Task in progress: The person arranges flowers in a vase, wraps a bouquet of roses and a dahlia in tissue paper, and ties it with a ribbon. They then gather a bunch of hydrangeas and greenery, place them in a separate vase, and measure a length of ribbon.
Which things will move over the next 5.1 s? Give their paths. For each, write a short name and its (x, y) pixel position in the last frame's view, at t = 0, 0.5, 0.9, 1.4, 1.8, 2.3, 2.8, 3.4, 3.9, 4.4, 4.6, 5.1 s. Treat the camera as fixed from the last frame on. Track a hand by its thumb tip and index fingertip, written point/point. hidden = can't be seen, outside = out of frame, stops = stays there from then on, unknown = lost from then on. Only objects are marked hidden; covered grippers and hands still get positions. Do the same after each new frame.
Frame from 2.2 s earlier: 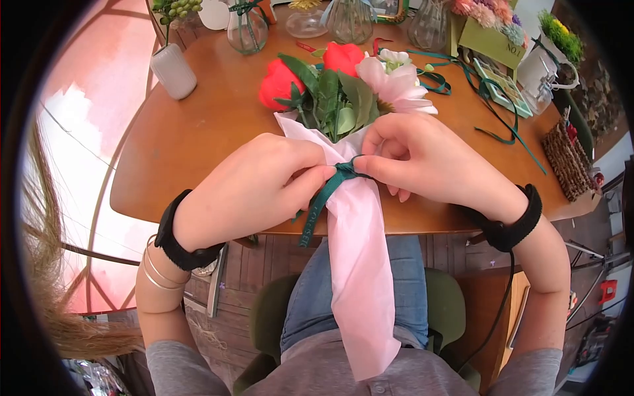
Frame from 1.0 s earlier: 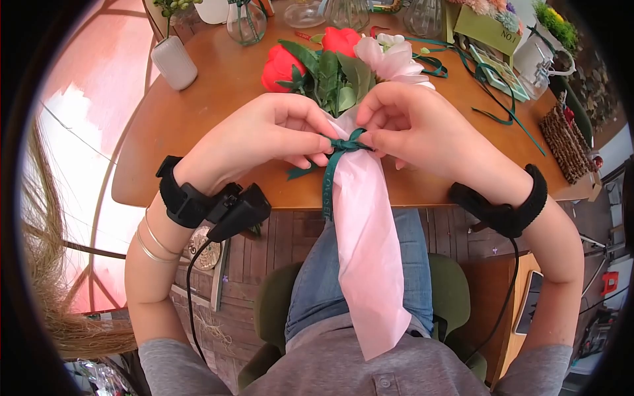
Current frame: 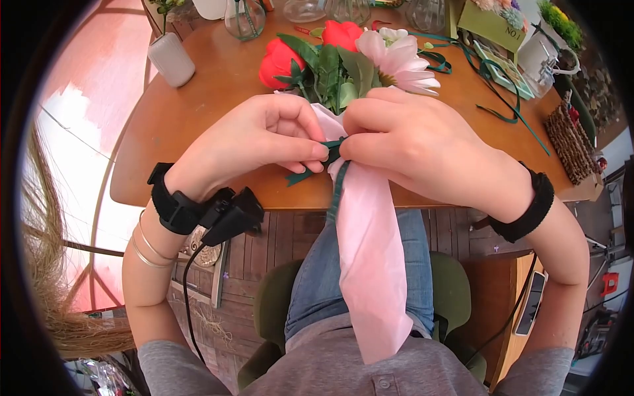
rose and dahlia bouquet in pink tissue: (355, 173) (352, 166) (354, 164) (353, 162) (353, 161) (355, 170) (340, 129) (339, 129) (336, 134) stops
dark green ribbon bow: (335, 150) (349, 146) (352, 145) (345, 147) (342, 151) (328, 154) (332, 142) (337, 141) (335, 146) (338, 149) (338, 146) (332, 154)
left hand: (322, 152)/(317, 146) (326, 151)/(325, 144) (333, 147)/(334, 143) (326, 148)/(321, 151) (312, 154)/(311, 157) (322, 119)/(323, 117) (312, 122)/(310, 121) (319, 151)/(321, 137) (319, 133)/(316, 149) (317, 155)/(320, 156) (317, 150)/(317, 152) (311, 161)/(312, 161)
right hand: (371, 155)/(362, 150) (393, 165)/(390, 162) (375, 124)/(360, 121) (386, 140)/(393, 133) (391, 150)/(401, 146) (382, 159)/(360, 138) (369, 171)/(373, 164) (390, 164)/(378, 158) (367, 133)/(352, 122) (371, 137)/(367, 132) (381, 141)/(381, 136) (392, 156)/(384, 147)

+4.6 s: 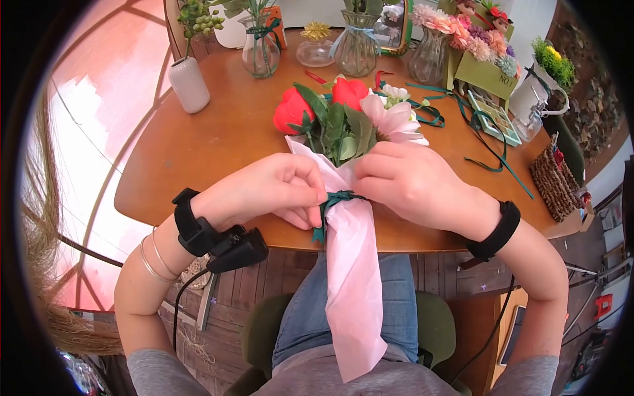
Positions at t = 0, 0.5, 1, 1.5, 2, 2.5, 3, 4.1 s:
rose and dahlia bouquet in pink tissue: (342, 186) (341, 188) (332, 158) (340, 193) (350, 199) (381, 222) (422, 196) outside
dark green ribbon bow: (339, 197) (333, 204) (309, 213) (339, 203) (341, 202) (361, 293) hidden (369, 79)
left hand: (321, 200)/(321, 201) (315, 209)/(316, 208) (316, 188)/(309, 200) (291, 202)/(289, 216) (355, 283)/(362, 260) (359, 317)/(364, 303) (332, 315)/(345, 258) (377, 53)/(376, 39)
right hand: (376, 195)/(375, 191) (384, 207)/(378, 200) (349, 219)/(344, 211) (394, 232)/(400, 234) (373, 300)/(383, 289) (366, 307)/(360, 283) (421, 301)/(420, 261) (394, 58)/(395, 35)

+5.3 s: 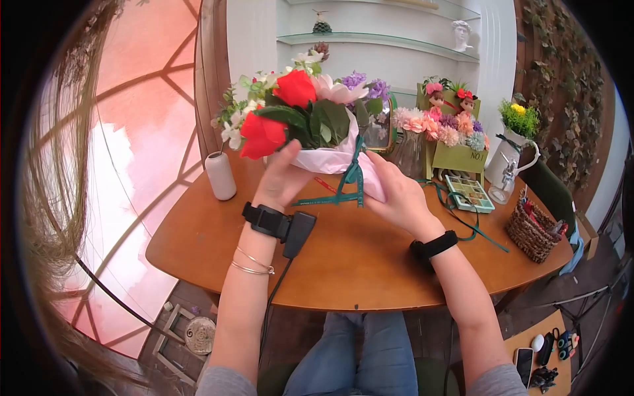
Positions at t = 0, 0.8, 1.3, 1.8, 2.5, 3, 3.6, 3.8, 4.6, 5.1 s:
rose and dahlia bouquet in pink tissue: (317, 134) (197, 232) (195, 223) (198, 226) (182, 206) (177, 140) (257, 129) (253, 132) (266, 140) (267, 130)
dark green ribbon bow: (353, 175) (192, 230) (193, 221) (195, 226) (180, 197) (173, 157) (249, 163) (245, 164) (263, 173) (262, 162)
purple hydrangea bunch with leaves: (367, 91) (367, 91) (367, 91) (367, 91) (367, 91) (367, 91) (367, 91) (346, 92) (341, 85) (356, 67)
left hand: (294, 142)/(315, 123) (160, 215)/(169, 210) (169, 204)/(175, 205) (186, 219)/(182, 241) (180, 209)/(183, 206) (180, 163)/(182, 148) (258, 162)/(254, 148) (253, 162)/(249, 148) (265, 176)/(259, 154) (268, 163)/(260, 139)
right hand: (366, 196)/(372, 154) (345, 218)/(364, 216) (349, 218)/(366, 222) (351, 223)/(362, 223) (358, 217)/(366, 219) (376, 177)/(381, 182) (354, 100)/(355, 105) (350, 104)/(350, 103) (334, 100)/(365, 74) (354, 81)/(376, 61)

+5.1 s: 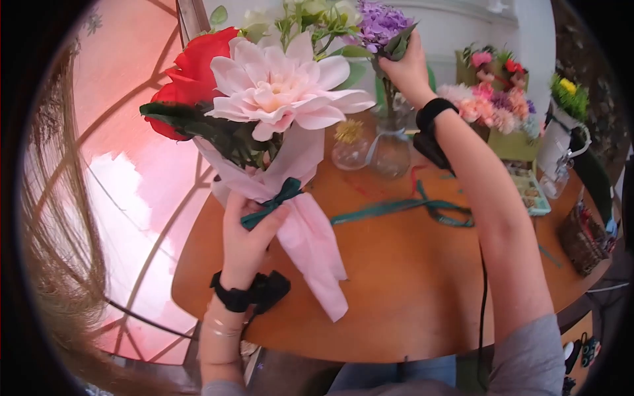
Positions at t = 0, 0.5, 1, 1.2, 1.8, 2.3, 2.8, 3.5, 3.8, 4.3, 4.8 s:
rose and dahlia bouquet in pink tissue: (272, 153) outside (380, 21) (380, 19) (365, 15) (369, 18) (397, 32) (390, 65) (393, 76) stops
dark green ribbon bow: (274, 203) (365, 8) (375, 47) (374, 46) (362, 36) (363, 40) (384, 57) (376, 88) (378, 101) (377, 104) (379, 108)
purple hydrangea bunch with leaves: (384, 38) (497, 27) (544, 70) (545, 71) (541, 81) (539, 84) (540, 90) (544, 90) (543, 90) (542, 91) (536, 92)
left hand: (282, 209)/(264, 171) (368, 15)/(354, 7) (378, 52)/(370, 44) (379, 48)/(370, 40) (368, 40)/(360, 35) (368, 42)/(357, 38) (387, 62)/(377, 51) (381, 94)/(375, 84) (382, 107)/(377, 97) (381, 108)/(380, 103) (383, 98)/(381, 98)
right hand: (382, 56)/(408, 27) (498, 37)/(516, 26) (555, 96)/(562, 83) (555, 99)/(562, 85) (552, 107)/(559, 89) (550, 115)/(557, 94) (549, 121)/(551, 101) (555, 121)/(558, 101) (555, 120)/(558, 101) (555, 119)/(558, 102) (547, 121)/(550, 105)

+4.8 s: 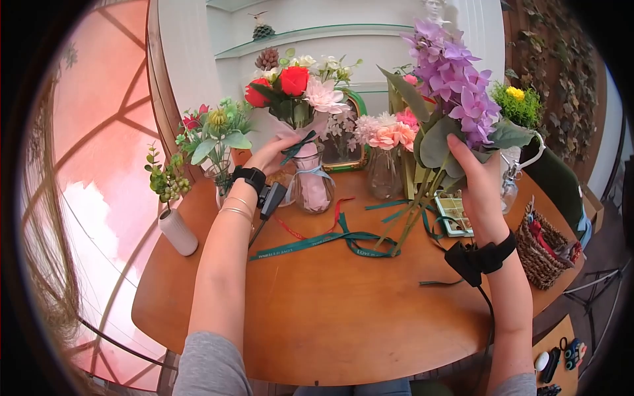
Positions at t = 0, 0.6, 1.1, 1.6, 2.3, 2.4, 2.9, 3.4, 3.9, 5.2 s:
rose and dahlia bouquet in pink tissue: (300, 117) (302, 118) (286, 119) stops
purple hydrangea bunch with leaves: (451, 107) (452, 105) (444, 110) (332, 198) (301, 262) (314, 257) (378, 241) (326, 206) (314, 182) (332, 163)
left hand: (297, 137)/(301, 136) (304, 144)/(303, 140) (283, 170)/(283, 165) (334, 324)/(346, 290) (329, 332)/(334, 315) (335, 333)/(342, 314) (369, 353)/(367, 333) (350, 269)/(339, 276) (322, 252)/(335, 259) (313, 251)/(317, 241)
right hand: (454, 137)/(465, 117) (453, 136)/(464, 116) (446, 144)/(453, 122) (343, 230)/(356, 191) (321, 303)/(336, 285) (319, 302)/(321, 308) (376, 276)/(367, 279) (335, 233)/(334, 241) (313, 230)/(318, 241) (311, 247)/(315, 239)

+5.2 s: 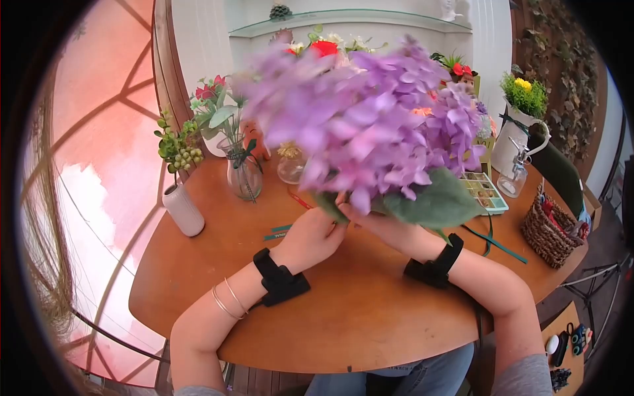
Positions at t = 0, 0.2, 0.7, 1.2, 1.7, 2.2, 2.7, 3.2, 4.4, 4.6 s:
purple hydrangea bunch with leaves: (367, 129) (396, 138) (403, 144) (414, 155) (409, 151) (410, 154) (416, 149) (420, 143) (414, 145) (415, 144)
left hand: (342, 222)/(346, 212) (344, 223)/(345, 220) (342, 225)/(348, 215) (339, 230)/(347, 223) (333, 230)/(324, 229) outside/(286, 355) (271, 218)/(254, 206) (185, 84)/(190, 82) (196, 83)/(197, 88) (195, 88)/(197, 90)
right hand: (347, 214)/(349, 205) (347, 210)/(349, 207) (353, 217)/(354, 207) (367, 218)/(363, 204) (367, 212)/(354, 196) (354, 214)/(350, 195) (356, 210)/(355, 197) (357, 210)/(363, 200) (355, 215)/(356, 202) (365, 210)/(361, 198)

